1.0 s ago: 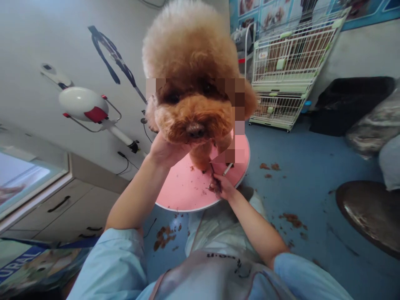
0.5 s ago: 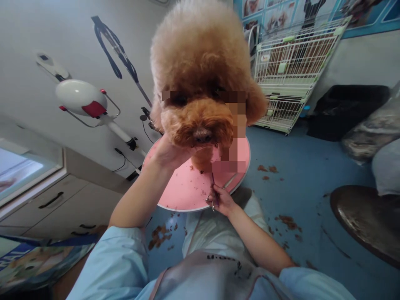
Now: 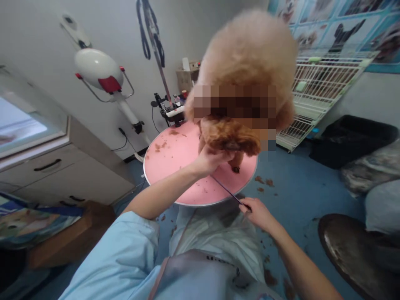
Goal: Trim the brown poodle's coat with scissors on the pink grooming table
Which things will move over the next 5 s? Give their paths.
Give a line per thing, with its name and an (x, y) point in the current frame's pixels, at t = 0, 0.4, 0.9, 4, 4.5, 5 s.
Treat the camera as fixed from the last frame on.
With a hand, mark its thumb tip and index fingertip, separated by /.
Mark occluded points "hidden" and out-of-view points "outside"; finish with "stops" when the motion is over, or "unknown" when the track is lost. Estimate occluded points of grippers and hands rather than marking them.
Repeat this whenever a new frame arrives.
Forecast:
metal grooming scissors: (233, 196) (235, 173) (233, 152) hidden hidden (205, 159)
brown poodle: (238, 98) (217, 91) (200, 94) (212, 115) (205, 116) hidden
left hand: (235, 147)/(227, 142) (210, 122)/(212, 126) (193, 115)/(190, 128) (226, 152)/(241, 153) (216, 144)/(226, 152) unknown
right hand: (238, 205)/(239, 209) (235, 175)/(236, 178) (233, 158)/(237, 162) unknown

